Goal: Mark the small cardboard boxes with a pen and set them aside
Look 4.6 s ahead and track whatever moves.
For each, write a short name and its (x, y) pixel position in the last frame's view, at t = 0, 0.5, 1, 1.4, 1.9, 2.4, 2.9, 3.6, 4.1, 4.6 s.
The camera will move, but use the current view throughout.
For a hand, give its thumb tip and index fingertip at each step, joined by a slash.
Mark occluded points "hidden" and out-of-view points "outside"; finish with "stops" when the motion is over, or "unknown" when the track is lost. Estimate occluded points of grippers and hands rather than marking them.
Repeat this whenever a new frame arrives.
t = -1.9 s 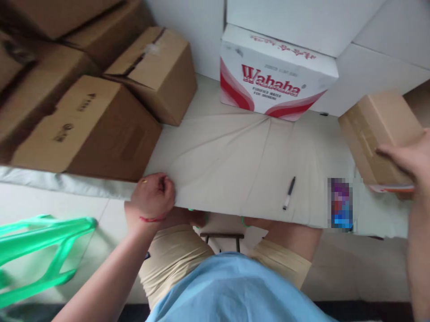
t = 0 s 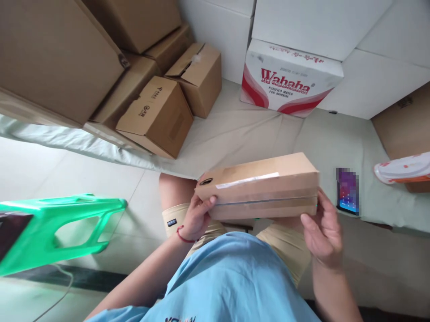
long taped cardboard box: (259, 189) (266, 191) (260, 195) (260, 193) (268, 189) (280, 204) (267, 192) (256, 182) (265, 165) (282, 162)
black and white pen: (302, 168) (302, 168) (302, 168) (302, 168) (302, 168) (302, 168) hidden hidden hidden (391, 169)
left hand: (215, 195)/(213, 177) (215, 192)/(231, 198) (195, 204)/(222, 210) (220, 191)/(219, 217) (225, 185)/(219, 213) (239, 199)/(243, 196) (231, 213)/(221, 174) (226, 207)/(207, 174) (240, 194)/(221, 164) (258, 186)/(245, 159)
right hand: (303, 216)/(316, 192) (305, 214)/(326, 190) (308, 202)/(312, 172) (298, 192)/(299, 170) (312, 188)/(303, 179) (320, 210)/(322, 202) (302, 204)/(307, 195) (304, 179)/(295, 180) (303, 172)/(298, 169) (365, 157)/(365, 154)

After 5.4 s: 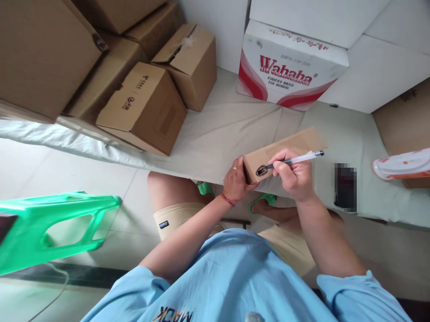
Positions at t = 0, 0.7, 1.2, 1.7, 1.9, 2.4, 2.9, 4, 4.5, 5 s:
black and white pen: (294, 160) (288, 161) (288, 161) (291, 160) (292, 165) (288, 168) (288, 165) (294, 165) (294, 161) (291, 161)
right hand: (275, 161)/(270, 167) (270, 164)/(267, 170) (270, 163)/(267, 169) (274, 161)/(271, 168) (272, 164)/(267, 171) (268, 167)/(263, 172) (268, 166)/(264, 174) (278, 165)/(273, 173) (278, 161)/(273, 167) (274, 160)/(269, 166)

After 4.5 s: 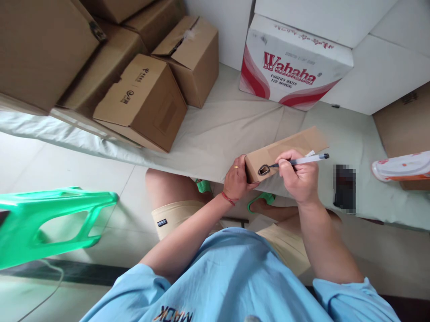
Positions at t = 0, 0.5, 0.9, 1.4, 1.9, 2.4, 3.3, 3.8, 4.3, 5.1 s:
long taped cardboard box: (286, 152) (285, 152) (283, 154) (262, 160) (216, 153) (170, 118) (182, 125) (183, 124) (266, 185) (243, 213)
black and white pen: (299, 161) (295, 162) (351, 180) (320, 188) (315, 183) stops
smartphone: (345, 188) (345, 188) (345, 188) (345, 188) (345, 188) (345, 188) (345, 188) (345, 188) (354, 190) (359, 197)
left hand: (261, 180)/(246, 155) (262, 180)/(246, 154) (259, 180)/(246, 153) (229, 173)/(227, 164) (195, 177)/(193, 169) (191, 168)/(140, 158) (193, 171)/(146, 158) (194, 161)/(166, 154) (236, 189)/(230, 182) (241, 245)/(190, 175)
right hand: (281, 160)/(275, 167) (278, 160)/(272, 166) (329, 170)/(326, 163) (319, 188)/(314, 175) (346, 210)/(351, 201) (355, 214)/(357, 209) (336, 198)/(366, 200) (329, 192)/(352, 193) (330, 188)/(347, 192) (332, 194)/(352, 195)

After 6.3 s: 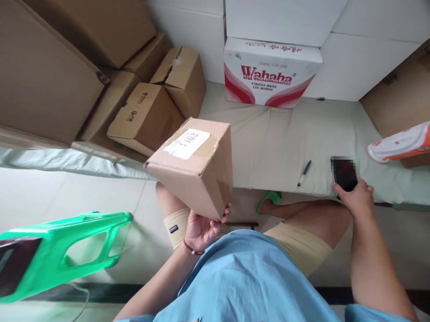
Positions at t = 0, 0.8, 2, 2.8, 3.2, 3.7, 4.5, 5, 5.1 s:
long taped cardboard box: (195, 165) (110, 199) (270, 147) (275, 144) (269, 147) stops
black and white pen: (304, 173) (304, 173) (304, 173) (304, 173) (304, 173) (304, 173) (299, 170) (305, 167) (314, 154)
smartphone: (345, 176) (345, 176) (280, 187) (227, 184) (305, 171) (348, 177) (333, 173) stops
left hand: (208, 203)/(227, 202) (223, 204)/(228, 206) (242, 173)/(233, 148) (240, 170)/(238, 154) (242, 173)/(232, 149) stops
right hand: (332, 185)/(354, 181) (332, 185)/(354, 181) (279, 209)/(302, 180) (243, 193)/(264, 165) (289, 182)/(322, 168) (336, 181)/(361, 179) (308, 171)/(302, 166) (309, 177)/(307, 176) (312, 165)/(313, 165)

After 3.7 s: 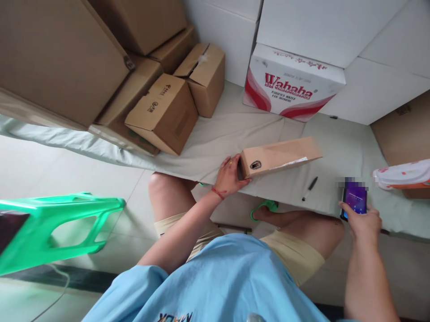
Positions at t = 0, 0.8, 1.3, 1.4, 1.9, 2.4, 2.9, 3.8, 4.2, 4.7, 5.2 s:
black and white pen: (310, 189) (308, 186) (320, 186) (342, 181) (281, 146) (293, 152) (290, 155) (286, 162) (281, 165) (282, 166) (291, 162)
right hand: (339, 201)/(363, 203) (313, 187)/(307, 181) (315, 194)/(314, 192) (323, 184)/(325, 184) (264, 147)/(267, 145) (277, 154)/(274, 160) (273, 156)/(272, 162) (269, 157)/(266, 161) (265, 160)/(262, 166) (265, 163)/(262, 169) (274, 157)/(270, 163)

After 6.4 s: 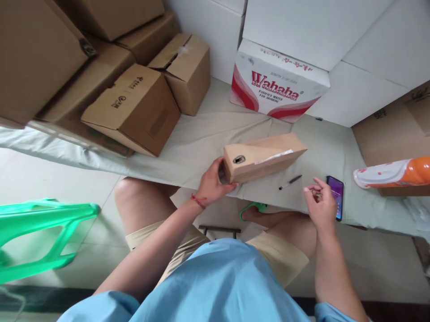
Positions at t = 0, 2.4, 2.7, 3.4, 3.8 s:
long taped cardboard box: (263, 157) (363, 144) stops
flat cardboard box with black logos: (133, 109) hidden (225, 211) (269, 229) (285, 237)
right hand: (306, 188)/(315, 177) (312, 214)/(311, 212) (302, 214)/(297, 205) (292, 234)/(285, 212) (307, 240)/(309, 206)

